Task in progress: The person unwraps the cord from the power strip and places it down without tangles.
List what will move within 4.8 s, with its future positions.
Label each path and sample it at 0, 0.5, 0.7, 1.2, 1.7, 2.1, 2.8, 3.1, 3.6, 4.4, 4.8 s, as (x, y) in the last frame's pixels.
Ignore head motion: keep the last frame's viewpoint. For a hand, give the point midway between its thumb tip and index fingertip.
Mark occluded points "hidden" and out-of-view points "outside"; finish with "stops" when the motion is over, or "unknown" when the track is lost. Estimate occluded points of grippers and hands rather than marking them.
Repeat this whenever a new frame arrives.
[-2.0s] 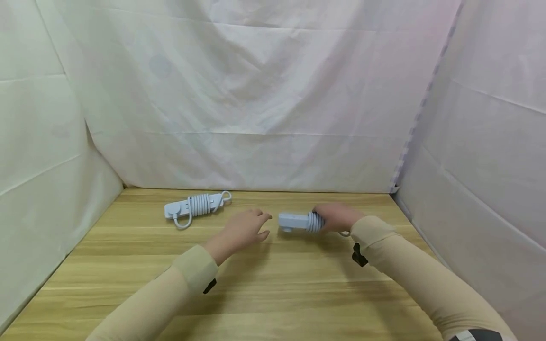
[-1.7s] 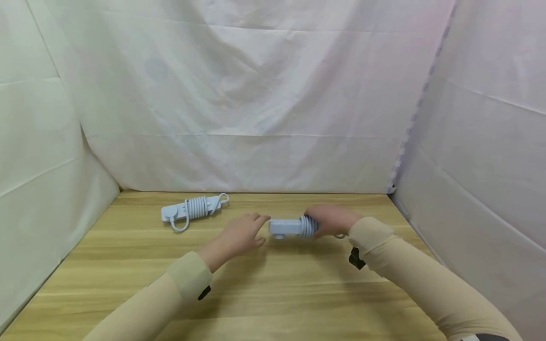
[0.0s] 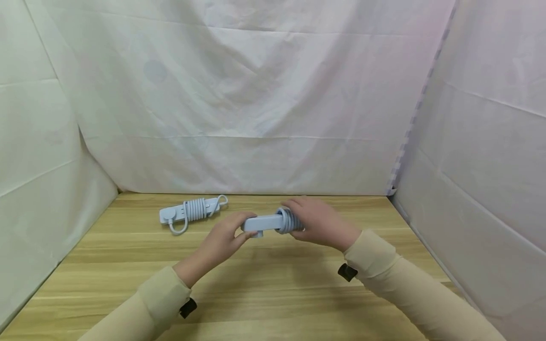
white power strip with wrapped cord: (278, 222) (277, 224) (278, 225) (275, 232) (276, 236) (273, 233) (269, 225) (272, 225) (271, 223) (271, 221) (272, 218)
left hand: (257, 228) (260, 229) (259, 233) (256, 236) (260, 240) (259, 236) (260, 230) (264, 233) (264, 230) stops
right hand: (287, 221) (284, 228) (284, 228) (281, 231) (279, 235) (280, 232) (268, 236) (262, 242) (260, 236) stops

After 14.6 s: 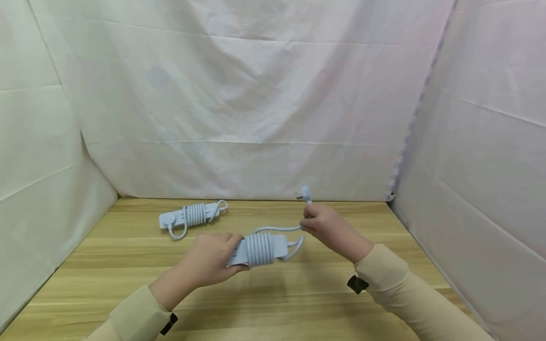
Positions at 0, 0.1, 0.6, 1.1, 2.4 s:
white power strip with wrapped cord: (257, 249) (256, 247) (248, 237) (244, 234) (239, 236)
left hand: (243, 258) (243, 256) (236, 248) (231, 246) (228, 246)
right hand: (303, 231) (304, 234) (308, 251) (313, 259) (317, 230)

